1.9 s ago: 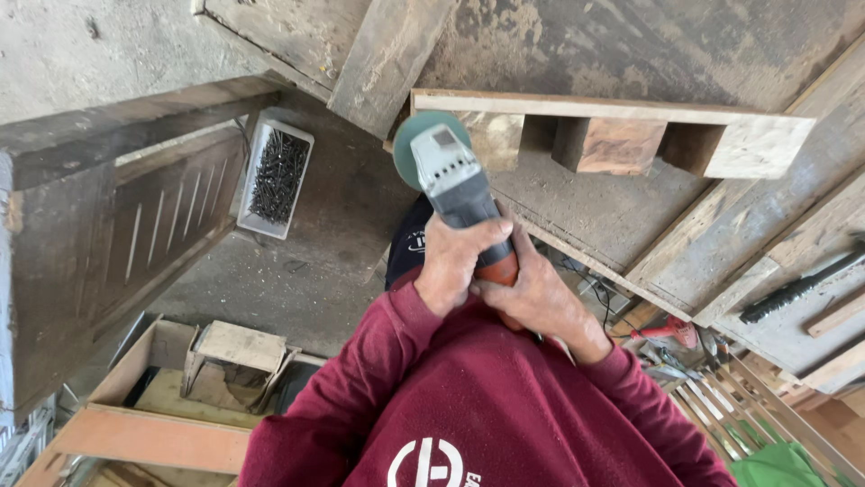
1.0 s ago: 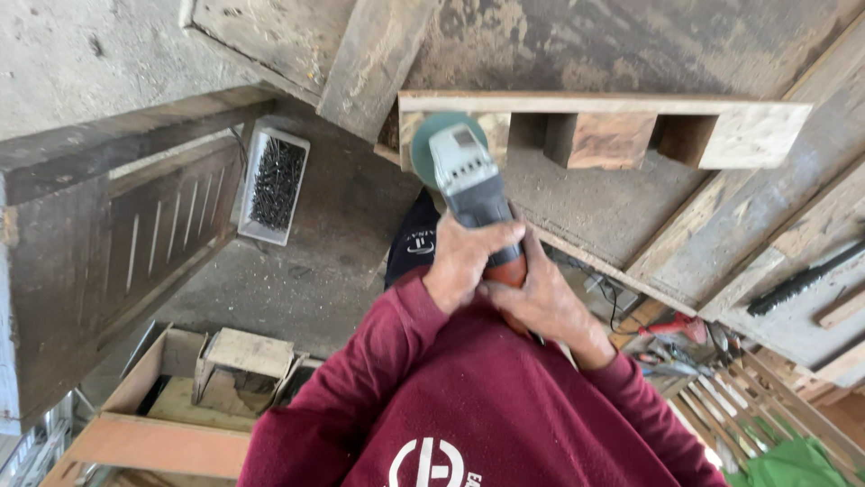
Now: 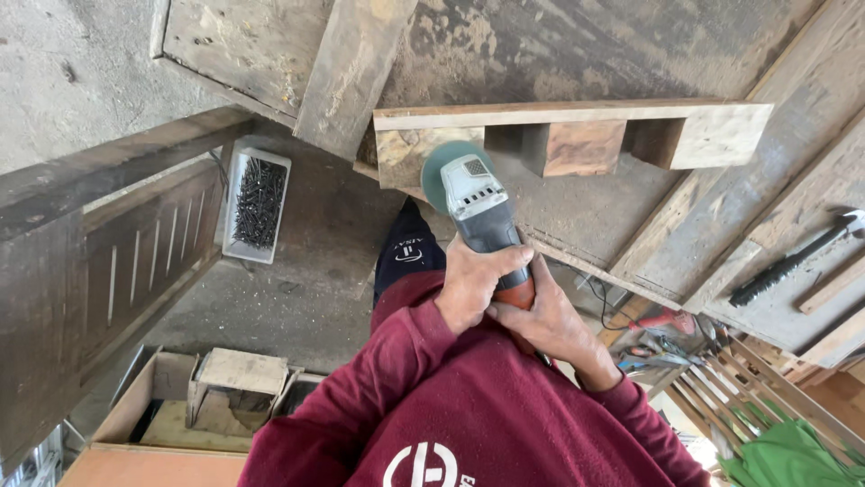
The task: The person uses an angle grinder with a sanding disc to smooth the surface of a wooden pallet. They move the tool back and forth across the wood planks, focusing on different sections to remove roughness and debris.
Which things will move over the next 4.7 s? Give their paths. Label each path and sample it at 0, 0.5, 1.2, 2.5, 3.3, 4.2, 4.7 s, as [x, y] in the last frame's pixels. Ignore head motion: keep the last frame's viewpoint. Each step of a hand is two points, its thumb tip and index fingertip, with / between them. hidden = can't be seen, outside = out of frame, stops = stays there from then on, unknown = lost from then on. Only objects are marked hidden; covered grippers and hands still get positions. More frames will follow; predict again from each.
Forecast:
angle grinder with green sanding disc: [487, 229] [498, 214] [514, 241] [489, 265] [527, 269] [521, 229] [499, 246]
left hand: [526, 238]/[510, 211] [539, 241]/[530, 231] [553, 265]/[544, 247] [524, 288]/[514, 265] [564, 292]/[548, 266] [556, 262]/[542, 238] [536, 268]/[531, 252]
right hand: [488, 293]/[512, 233] [500, 294]/[529, 239] [514, 315]/[545, 243] [498, 332]/[526, 256] [522, 341]/[556, 269] [518, 311]/[553, 243] [504, 320]/[542, 244]

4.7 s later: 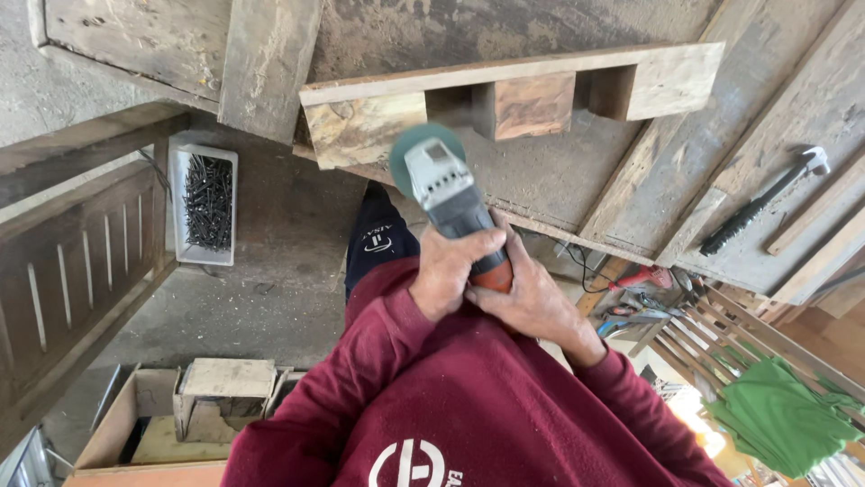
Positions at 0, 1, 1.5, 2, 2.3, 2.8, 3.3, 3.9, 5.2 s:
angle grinder with green sanding disc: [458, 215] [407, 204] [385, 216] [376, 202] [407, 208] [431, 197] [414, 218] [367, 218] [545, 219]
left hand: [497, 233]/[492, 218] [449, 231]/[441, 213] [422, 220]/[412, 200] [415, 211]/[408, 194] [444, 218]/[436, 200] [473, 230]/[466, 218] [454, 230]/[443, 209] [401, 234]/[397, 219] [581, 244]/[568, 223]
right hand: [472, 292]/[503, 209] [433, 291]/[456, 201] [413, 285]/[426, 190] [409, 279]/[427, 185] [425, 286]/[448, 194] [453, 291]/[479, 212] [433, 293]/[451, 202] [407, 295]/[412, 201] [551, 287]/[579, 212]

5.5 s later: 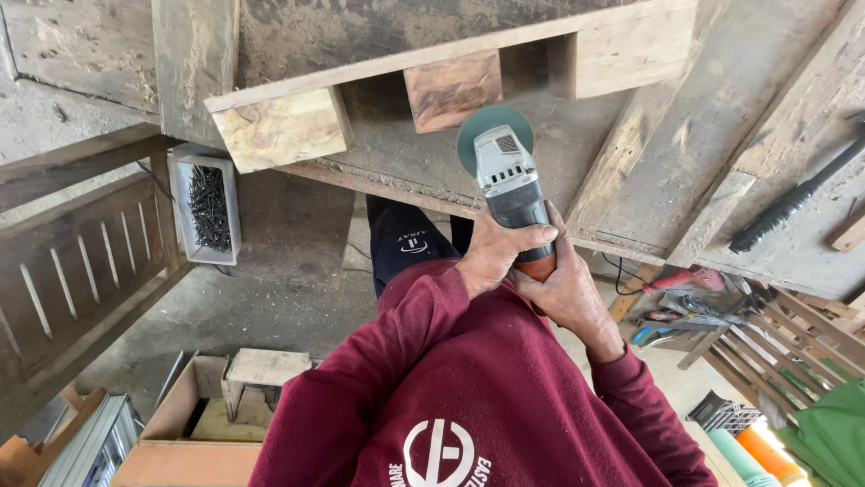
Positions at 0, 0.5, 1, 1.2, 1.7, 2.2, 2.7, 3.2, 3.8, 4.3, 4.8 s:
angle grinder with green sanding disc: [516, 207] [503, 182] [490, 150] [501, 168] [504, 135] [381, 135] [260, 177] [464, 188] [762, 162] [685, 194] [650, 190]
left hand: [550, 233]/[540, 211] [538, 211]/[528, 190] [530, 185]/[519, 165] [543, 180]/[529, 159] [540, 176]/[531, 166] [411, 154]/[413, 138] [290, 188]/[293, 165] [497, 214]/[490, 197] [661, 276]/[654, 205] [664, 296]/[629, 263] [685, 218]/[666, 201]
right hand: [512, 277]/[554, 203] [496, 263]/[544, 182] [485, 242]/[523, 173] [489, 241]/[526, 170] [489, 230]/[517, 186] [393, 224]/[424, 155] [300, 257]/[302, 157] [458, 270]/[505, 191] [732, 185]/[736, 162] [667, 227]/[694, 181] [635, 237]/[664, 181]

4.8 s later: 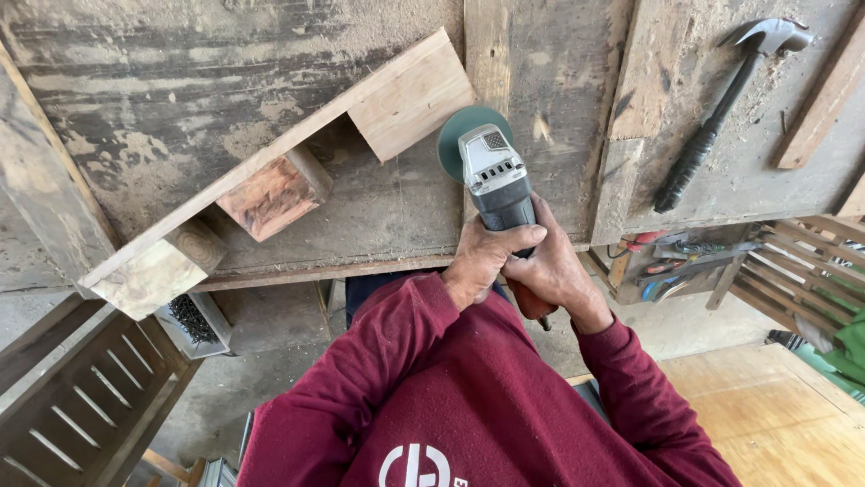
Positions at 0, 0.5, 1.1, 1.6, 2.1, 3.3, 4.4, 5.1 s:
angle grinder with green sanding disc: [504, 207] [518, 197] [577, 164] [498, 163] [446, 159] [447, 125] [336, 95] [350, 118]
wooden pallet plank with three blocks: [268, 180] [268, 180] [268, 180] [268, 180] [262, 171] [103, 25] [224, 98] [259, 116]
left hand: [536, 232]/[531, 210] [551, 221]/[542, 203] [532, 290]/[508, 230] [472, 291]/[444, 235] [319, 190]/[264, 128] [20, 1]/outside [283, 132]/[244, 102] [314, 141]/[251, 74]
right hand: [500, 261]/[523, 190] [509, 247]/[524, 180] [558, 200]/[560, 169] [483, 201]/[494, 165] [419, 207]/[446, 165] [411, 169]/[442, 137] [307, 156]/[345, 114] [330, 179]/[362, 123]

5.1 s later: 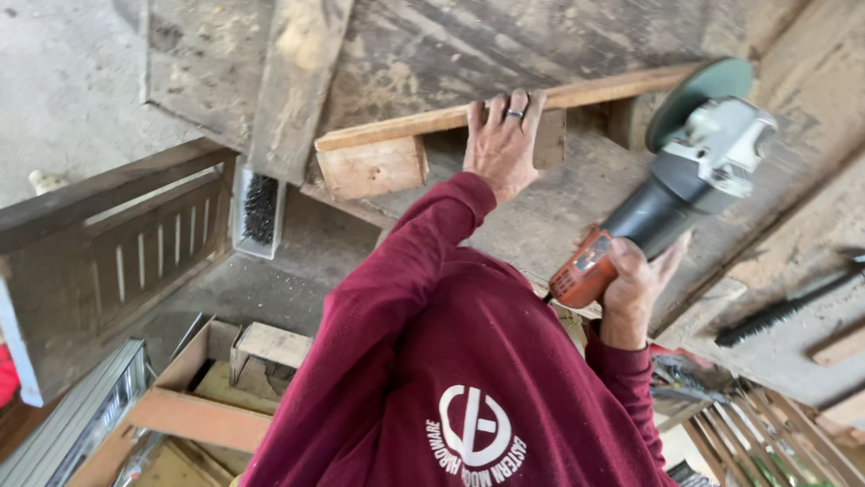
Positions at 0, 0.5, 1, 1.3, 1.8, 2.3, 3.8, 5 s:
angle grinder with green sanding disc: [662, 203] [708, 243] [764, 342] [775, 353] [772, 338] [698, 306] [630, 263] [641, 257]
wooden pallet plank with three blocks: [514, 126] [482, 152] [491, 163] stops
left hand: [534, 166]/[535, 91] [506, 209]/[501, 125] [627, 185]/[680, 113] [625, 186]/[674, 114] [623, 201]/[676, 128] [703, 368]/[672, 295] [650, 297]/[641, 282] [661, 293]/[651, 278]
right hand: [617, 241]/[652, 205] [650, 280]/[677, 248] [726, 361]/[728, 334] [741, 375]/[748, 341] [732, 365]/[750, 330] [664, 334]/[693, 296] [601, 335]/[639, 286] [605, 327]/[652, 279]

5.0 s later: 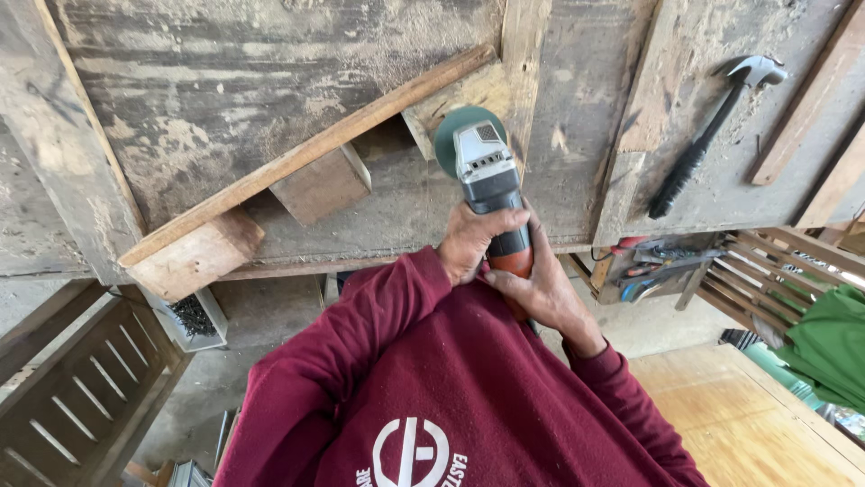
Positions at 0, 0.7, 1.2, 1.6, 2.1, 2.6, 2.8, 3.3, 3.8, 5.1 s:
angle grinder with green sanding disc: [495, 200] [472, 216] [478, 190] [492, 203] [500, 177] [525, 181] [529, 170] [534, 164] [547, 215] [559, 209]
left hand: [521, 228]/[516, 214] [500, 222]/[494, 209] [508, 225]/[506, 212] [520, 216]/[515, 201] [530, 205]/[522, 190] [552, 188]/[547, 178] [560, 184]/[553, 172] [566, 186]/[557, 171] [572, 232]/[567, 217] [585, 227]/[581, 212]
right hand: [492, 284]/[523, 214] [476, 287]/[499, 214] [484, 282]/[511, 212] [494, 277]/[517, 203] [501, 262]/[530, 190] [521, 252]/[553, 182] [526, 249]/[556, 183] [532, 248]/[558, 183] [538, 285]/[565, 220] [549, 280]/[586, 204]

